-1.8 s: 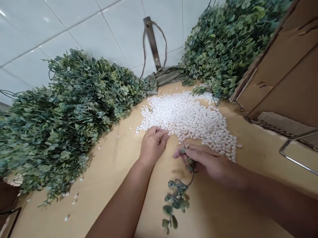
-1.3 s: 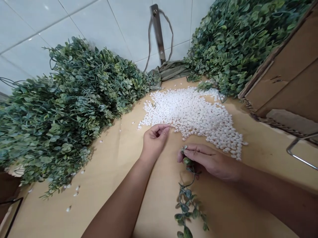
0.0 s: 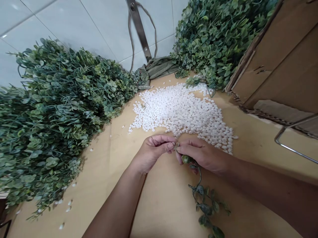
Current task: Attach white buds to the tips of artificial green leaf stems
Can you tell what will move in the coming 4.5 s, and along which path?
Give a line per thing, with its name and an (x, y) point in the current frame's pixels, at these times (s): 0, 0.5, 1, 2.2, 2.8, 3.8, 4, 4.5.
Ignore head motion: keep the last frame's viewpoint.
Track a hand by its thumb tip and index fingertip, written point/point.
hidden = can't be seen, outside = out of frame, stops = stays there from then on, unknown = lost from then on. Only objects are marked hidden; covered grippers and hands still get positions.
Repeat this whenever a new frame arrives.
left hand: (177, 146)/(174, 143) (179, 147)/(176, 144) (180, 147)/(178, 145) (181, 144)/(177, 141) (184, 144)/(181, 143) (180, 147)/(178, 140) (183, 148)/(182, 143) (175, 148)/(173, 143)
right hand: (176, 151)/(182, 164) (175, 151)/(182, 163) (176, 152)/(182, 163) (178, 150)/(184, 157) (178, 149)/(183, 157) (175, 150)/(177, 156) (177, 151)/(180, 157) (179, 151)/(183, 158)

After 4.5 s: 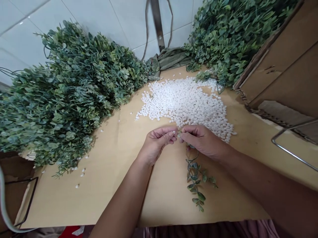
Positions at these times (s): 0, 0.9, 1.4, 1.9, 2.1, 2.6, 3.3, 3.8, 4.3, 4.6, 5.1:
left hand: (177, 134)/(176, 130) (181, 134)/(178, 131) (181, 135)/(178, 130) (182, 134)/(178, 130) (183, 135)/(178, 131) (182, 134)/(179, 130) (186, 136)/(181, 133) (183, 134)/(180, 132) (182, 133)/(180, 130) (184, 133)/(180, 132) (183, 132)/(181, 129)

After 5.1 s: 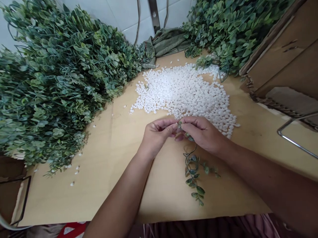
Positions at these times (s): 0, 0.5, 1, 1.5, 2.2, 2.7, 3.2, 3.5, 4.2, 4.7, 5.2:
artificial green leaf stem: (193, 164) (193, 164) (190, 162) (191, 144) (189, 141) (183, 129) (182, 145) (183, 146) (184, 148) (183, 149) (183, 151)
small white bud: hidden hidden hidden (234, 169) (221, 164) hidden hidden hidden hidden hidden hidden
small white bud: hidden hidden hidden hidden hidden hidden hidden hidden (163, 126) (170, 133) (170, 134)
left hand: (182, 126)/(179, 123) (180, 126)/(176, 126) (179, 125)/(176, 122) (172, 136)/(176, 138) (175, 138)/(181, 136) (179, 130)/(173, 121) (177, 132)/(180, 124) (155, 116)/(154, 110) (169, 127)/(163, 122) (175, 137)/(172, 129) (175, 137)/(171, 132)
right hand: (178, 129)/(184, 136) (177, 130)/(179, 137) (176, 122)/(180, 128) (239, 104)/(203, 138) (185, 134)/(188, 127) (189, 133)/(193, 128) (177, 131)/(177, 132) (177, 130)/(182, 137) (178, 132)/(182, 139) (175, 135)/(180, 141) (177, 136)/(180, 142)

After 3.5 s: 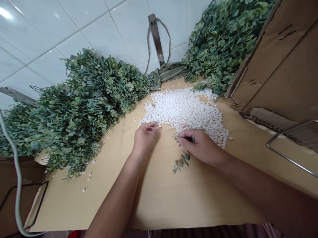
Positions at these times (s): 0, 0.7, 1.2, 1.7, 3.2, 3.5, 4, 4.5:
artificial green leaf stem: (183, 154) (183, 155) (182, 156) (182, 157) (183, 162) (183, 162) (181, 150) (185, 143)
small white bud: hidden (166, 136) (171, 142) (171, 143) (172, 147) (173, 143) (175, 137) (178, 137)
left hand: (160, 129)/(160, 124) (170, 138)/(166, 134) (175, 145)/(174, 139) (175, 145)/(173, 141) (175, 149)/(171, 146) (178, 150)/(174, 147) (174, 168)/(174, 156) (163, 147)/(160, 137)
right hand: (177, 140)/(182, 146) (178, 141)/(181, 147) (176, 144)/(180, 149) (177, 145)/(180, 150) (177, 149)/(179, 153) (176, 150)/(178, 153) (176, 140)/(178, 144) (186, 138)/(178, 138)

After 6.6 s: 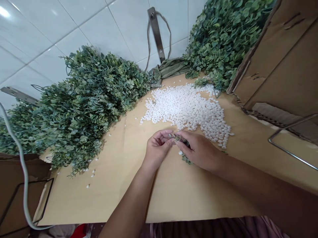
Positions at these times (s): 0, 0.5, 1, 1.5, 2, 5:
artificial green leaf stem: (183, 145) (190, 143) (188, 145) (189, 145) (188, 145) hidden
small white bud: hidden hidden (240, 152) (234, 149) (231, 149) hidden
small white bud: (180, 153) (184, 141) (184, 147) (185, 146) (185, 147) hidden
left hand: (178, 139)/(172, 133) (172, 125)/(174, 125) (176, 136)/(173, 133) (175, 140)/(172, 136) (177, 140)/(173, 136) (147, 130)/(150, 128)
right hand: (178, 141)/(174, 138) (183, 132)/(187, 139) (180, 136)/(186, 143) (178, 137)/(182, 146) (177, 137)/(179, 143) unknown

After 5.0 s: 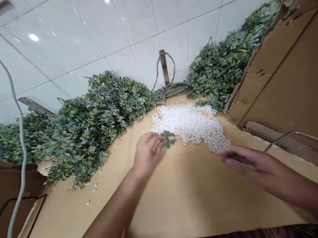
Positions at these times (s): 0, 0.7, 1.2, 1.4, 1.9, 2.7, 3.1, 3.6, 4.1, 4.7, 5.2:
artificial green leaf stem: (168, 139) (181, 148) (188, 145) (189, 145) (187, 159) (186, 158) stops
left hand: (161, 141)/(163, 140) (172, 151)/(177, 147) (178, 151)/(185, 147) (178, 153)/(184, 151) (165, 138)/(165, 138) (181, 146)/(177, 143) (181, 146)/(178, 144) (182, 147)/(179, 145) stops

